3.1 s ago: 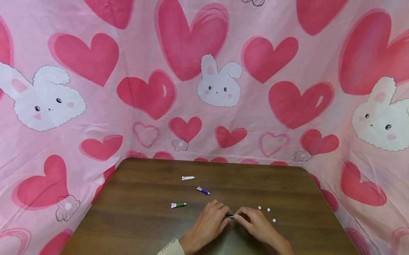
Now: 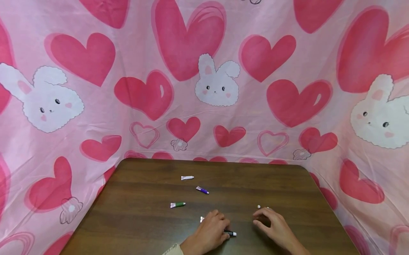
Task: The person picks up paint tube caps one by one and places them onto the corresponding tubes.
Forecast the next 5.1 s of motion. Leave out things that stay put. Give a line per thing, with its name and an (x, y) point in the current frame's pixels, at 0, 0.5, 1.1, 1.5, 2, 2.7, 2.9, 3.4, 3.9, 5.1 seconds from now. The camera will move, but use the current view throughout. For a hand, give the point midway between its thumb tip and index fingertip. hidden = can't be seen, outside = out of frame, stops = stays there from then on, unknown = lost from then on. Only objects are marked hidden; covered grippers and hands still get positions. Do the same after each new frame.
small white cap: (273, 218) (273, 218) (273, 218) (273, 218) (273, 218) (273, 218) (273, 218) (272, 216) (269, 216) (264, 213)
left hand: (229, 239) (228, 241) (229, 241) (229, 239) (219, 225) (205, 215) (201, 213) (193, 207) (186, 205) (177, 207)
right hand: (254, 222) (263, 223) (270, 224) (276, 224) (276, 224) (274, 222) (274, 222) (273, 221) (270, 220) (265, 218)

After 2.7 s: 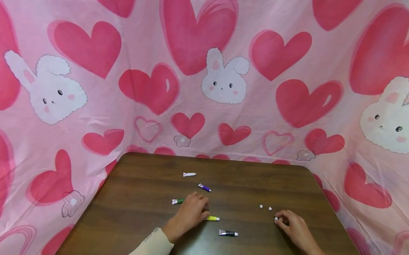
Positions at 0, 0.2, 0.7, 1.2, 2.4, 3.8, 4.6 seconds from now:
green paint tube: (178, 201) (178, 201) (178, 201) (178, 201) (183, 200) (197, 201) (206, 203)
small white cap: (276, 219) (277, 219) (276, 217) (273, 217) (268, 215) (263, 214) (253, 212)
left hand: (208, 214) (204, 211) (195, 205) (188, 203) (180, 205) (193, 204) (203, 205)
right hand: (276, 223) (277, 223) (276, 222) (273, 221) (269, 219) (263, 217) (253, 215)

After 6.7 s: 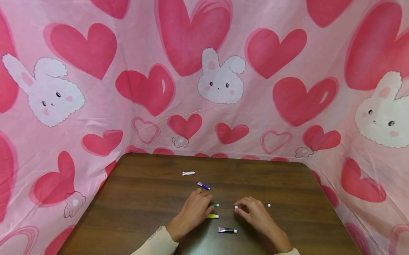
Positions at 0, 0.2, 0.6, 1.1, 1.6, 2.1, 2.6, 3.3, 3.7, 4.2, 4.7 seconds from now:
green paint tube: (215, 205) (215, 206) (216, 206) (218, 207) (219, 208) (221, 210) stops
small white cap: (236, 207) (235, 207) (232, 207) (230, 208) stops
left hand: (212, 209) (212, 209) (213, 210) (215, 211) (216, 213) (218, 214) (218, 214) (219, 214) (220, 213) stops
right hand: (235, 211) (234, 211) (231, 212) (228, 213) stops

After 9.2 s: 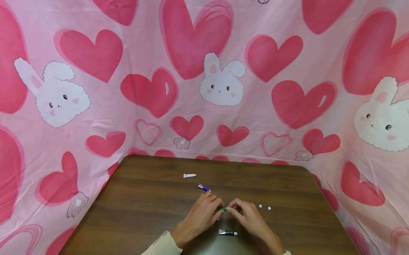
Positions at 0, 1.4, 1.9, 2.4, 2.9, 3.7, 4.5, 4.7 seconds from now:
green paint tube: (224, 208) (221, 207) (216, 206) (212, 208) (210, 207) stops
small white cap: (228, 208) (226, 207) (219, 206) (215, 208) stops
left hand: (224, 212) (221, 210) (214, 208) (209, 210) (208, 210) (207, 206) (204, 199) (204, 197)
right hand: (228, 212) (231, 211) (235, 212) (238, 213) (241, 212) (247, 209) (250, 208) (251, 208)

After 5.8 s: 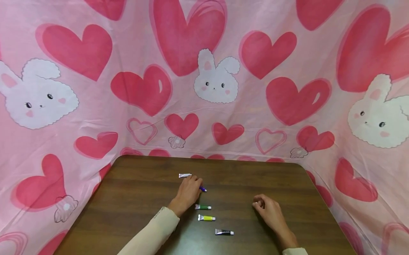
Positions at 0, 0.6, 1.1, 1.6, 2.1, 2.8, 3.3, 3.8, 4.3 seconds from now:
purple paint tube: (203, 189) (202, 189) (203, 188) (203, 188) (206, 191) (211, 195) (213, 199) (214, 200) (216, 202)
left hand: (200, 190) (200, 188) (200, 190) (201, 191) (204, 192) (209, 197) (212, 200) (213, 201) (214, 203)
right hand: (255, 204) (255, 205) (254, 204) (250, 205) (245, 205) (241, 208) (238, 209) stops

